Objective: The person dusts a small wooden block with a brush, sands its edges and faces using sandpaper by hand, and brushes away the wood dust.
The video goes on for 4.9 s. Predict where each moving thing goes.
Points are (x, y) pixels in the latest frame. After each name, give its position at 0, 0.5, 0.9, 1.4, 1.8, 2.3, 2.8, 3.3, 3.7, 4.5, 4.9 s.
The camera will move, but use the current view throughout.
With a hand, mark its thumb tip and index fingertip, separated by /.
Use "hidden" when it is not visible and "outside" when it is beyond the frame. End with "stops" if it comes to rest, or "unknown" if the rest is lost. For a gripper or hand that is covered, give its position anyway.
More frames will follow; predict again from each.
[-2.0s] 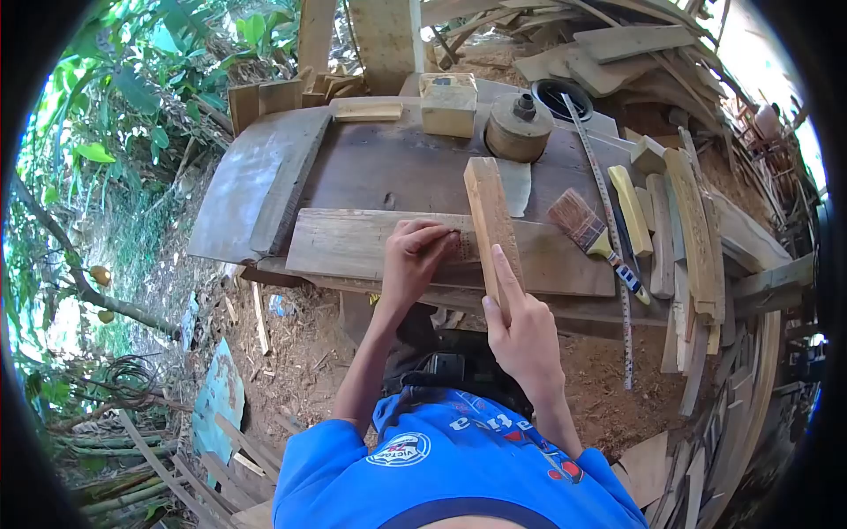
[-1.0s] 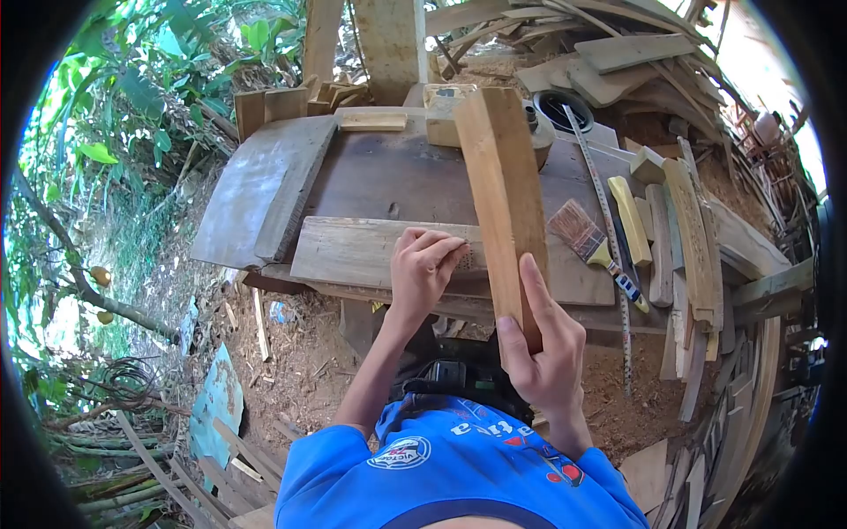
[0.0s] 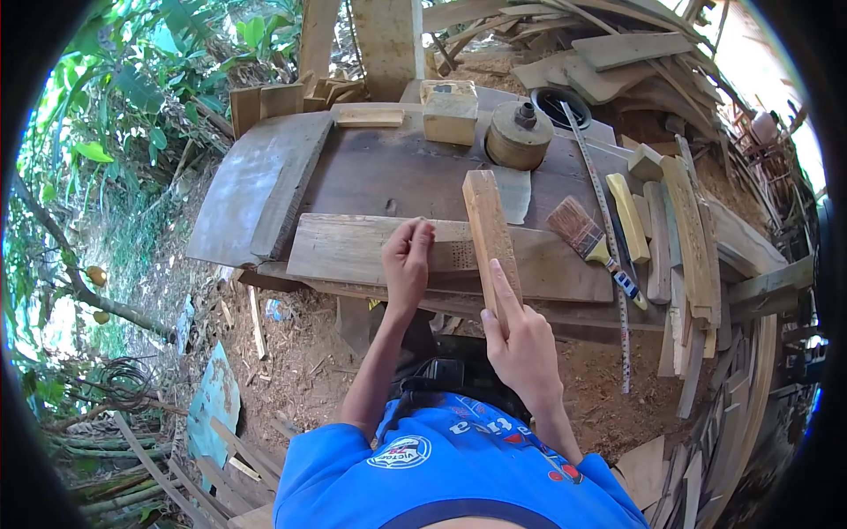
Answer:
long wooden stick: (492, 247) (493, 246) (493, 246) (492, 247) (517, 215) (475, 259) (494, 255) (494, 257) (493, 258) (494, 261) (487, 256)
left hand: (431, 227)/(433, 228) (453, 258)/(450, 248) (455, 259)/(450, 248) (456, 257)/(453, 248) (462, 260)/(457, 251) (457, 260)/(455, 253) (458, 255)/(452, 249) (456, 259)/(455, 252) stops
right hand: (489, 317)/(498, 263) (489, 316)/(499, 261) (490, 316)/(498, 262) (492, 318)/(500, 263) (503, 326)/(522, 259) (492, 320)/(496, 260) (488, 325)/(497, 270) (482, 328)/(493, 273) (485, 329)/(495, 273) (495, 327)/(505, 270) (497, 324)/(499, 270)

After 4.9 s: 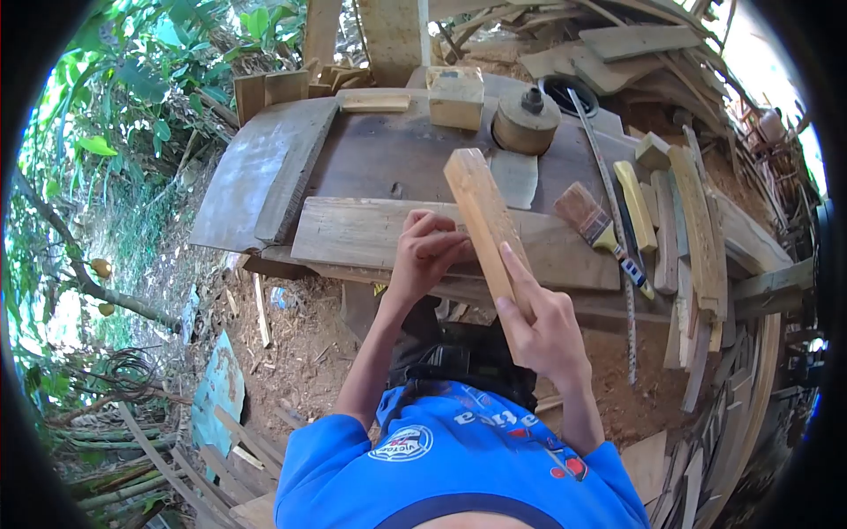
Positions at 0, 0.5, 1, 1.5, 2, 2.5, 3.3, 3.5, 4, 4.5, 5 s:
long wooden stick: (494, 238) (508, 225) (498, 232) (497, 238) (497, 231) (492, 243) (554, 243) (560, 236) (548, 231) (543, 247) (538, 240)
wooden block with punched dots: (473, 234) (473, 234) (473, 234) (470, 231) (467, 230) (446, 238) (471, 227) (479, 228) stops
left hand: (466, 246)/(465, 236) (467, 245)/(466, 237) (466, 236)/(462, 237) (472, 240)/(467, 229) (465, 261)/(468, 263) (417, 261)/(425, 249) (442, 251)/(452, 219) (470, 214)/(483, 194) (545, 90)/(546, 95) (564, 106)/(561, 103) (566, 107)/(566, 105)
right hand: (504, 307)/(505, 252) (505, 290)/(516, 231) (488, 302)/(499, 247) (491, 308)/(499, 251) (491, 302)/(499, 245) (494, 299)/(497, 244) (563, 301)/(573, 261) (571, 294)/(578, 255) (576, 288)/(577, 251) (571, 291)/(572, 256) (574, 281)/(574, 249)

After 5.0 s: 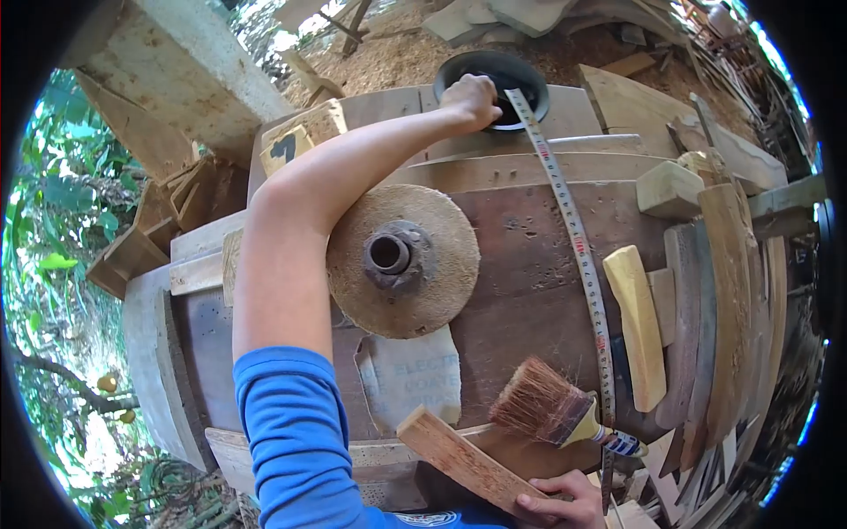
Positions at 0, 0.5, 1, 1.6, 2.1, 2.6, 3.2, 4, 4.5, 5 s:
long wooden stick: (471, 466) (476, 487) (482, 508) (488, 507) (489, 506) (495, 509) (501, 513) outside outside outside
small metal nail: hidden hidden outside (354, 498) (353, 496) (353, 497) hidden hidden hidden hidden
left hand: (495, 109)/(494, 103) (371, 53)/(380, 56) outside (356, 505)/(353, 492) (356, 503)/(348, 489) (356, 505)/(349, 490) (363, 512)/(357, 507) (357, 488)/(351, 481) (361, 506)/(353, 503) (360, 506)/(352, 503)
right hand: (521, 520)/(518, 496) (513, 520)/(512, 506) (506, 526)/(511, 514) stops

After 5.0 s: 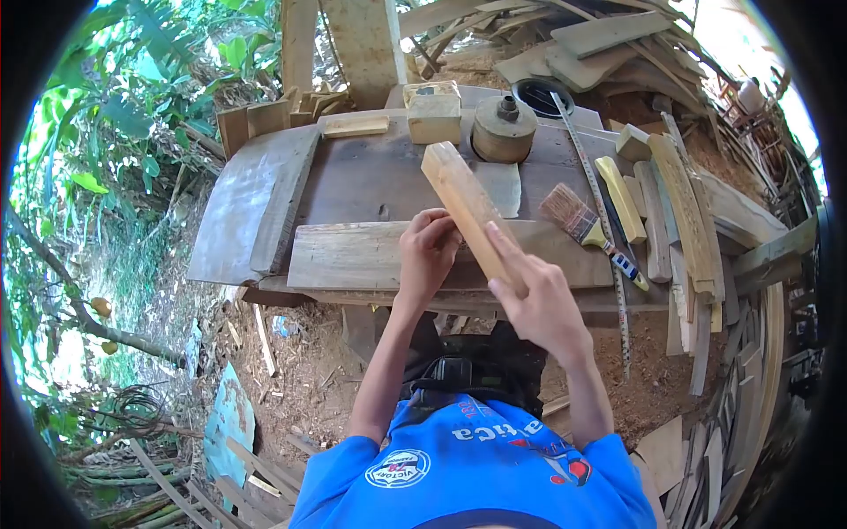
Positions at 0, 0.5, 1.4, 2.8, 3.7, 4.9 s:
long wooden stick: (479, 222) (531, 225) (535, 226) (548, 244) stops
wooden block with punched dots: (465, 241) (465, 241) (437, 241) (413, 245) (411, 258) (404, 245)
paintbrush with yellow and blue handle: (593, 233) (593, 233) (593, 233) (538, 254) (492, 250) (501, 246)
left hand: (459, 228)/(457, 219) (456, 220)/(453, 215) (427, 263)/(408, 214) (375, 208)/(402, 195) (377, 215)/(400, 190) (419, 255)/(396, 219)
right hand: (497, 284)/(492, 225) (534, 277)/(541, 232) (542, 273)/(555, 233) (503, 236)/(498, 203) (451, 254)/(448, 229) (466, 246)/(465, 217)

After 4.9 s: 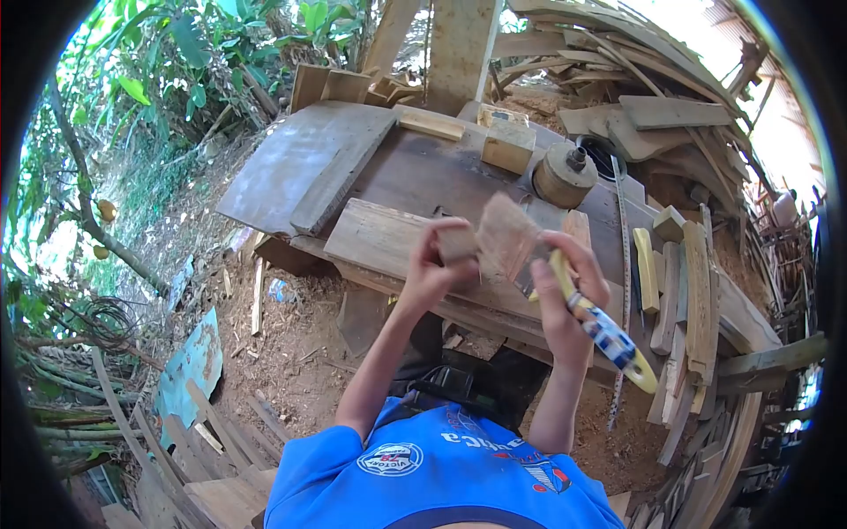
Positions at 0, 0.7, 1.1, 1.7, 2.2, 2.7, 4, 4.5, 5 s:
wooden block with punched dots: (457, 249) (480, 275) (446, 259) (440, 283) (415, 279) (416, 189) (412, 139) stops
paintbrush with yellow and blue handle: (556, 275) (568, 307) (484, 312) (486, 387) (477, 373) (526, 339) (515, 284) (613, 297) (607, 303)
left hand: (474, 262)/(463, 222) (493, 293)/(480, 251) (427, 231)/(451, 221) (424, 257)/(446, 238) (400, 261)/(404, 232) (430, 193)/(433, 162) (407, 203)/(406, 199) (408, 202)/(406, 199) (425, 220)/(425, 213)
right hand: (536, 264)/(543, 240) (539, 289)/(539, 271) (480, 337)/(461, 315) (480, 393)/(460, 378) (469, 394)/(456, 383) (510, 335)/(509, 331) (517, 279)/(518, 273) (619, 317)/(627, 298) (640, 357)/(656, 326)

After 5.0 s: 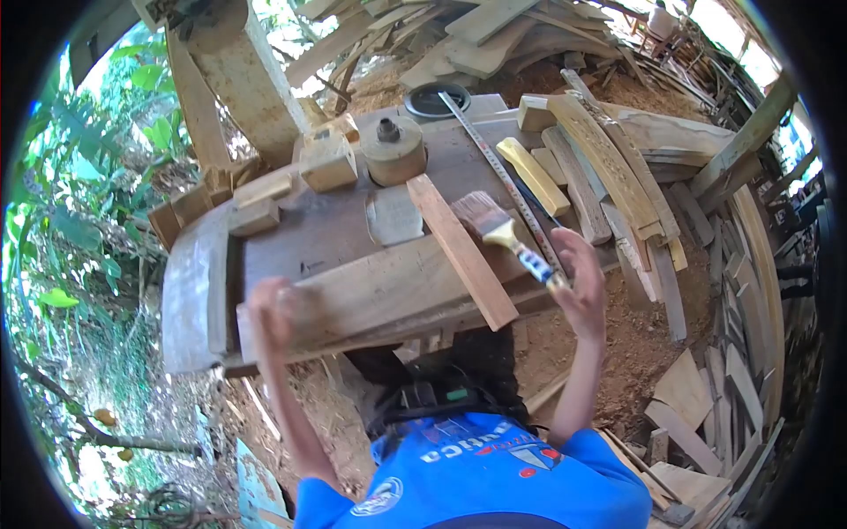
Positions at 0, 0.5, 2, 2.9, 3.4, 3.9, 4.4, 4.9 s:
sandpaper sheet: (394, 216) (394, 216) (361, 227) (374, 289) (353, 300) (354, 298) (344, 304) (349, 305)
small pale wooden block: (549, 165) (547, 160) (423, 266) (386, 251) (423, 242) (366, 285) (356, 289) (360, 283)
left hand: (289, 288)/(287, 281) (452, 307)/(449, 270) (331, 236)/(337, 216) (367, 317)/(355, 291) (343, 316)/(339, 299) (340, 307)/(328, 281) (336, 320)/(307, 275) (339, 325)/(315, 277)
right hand: (551, 285)/(559, 234) (551, 175)/(525, 145) (437, 246)/(411, 266) (376, 244)/(384, 230) (454, 204)/(408, 199) (375, 302)/(360, 284) (371, 303)/(351, 292) (371, 305)/(353, 294)

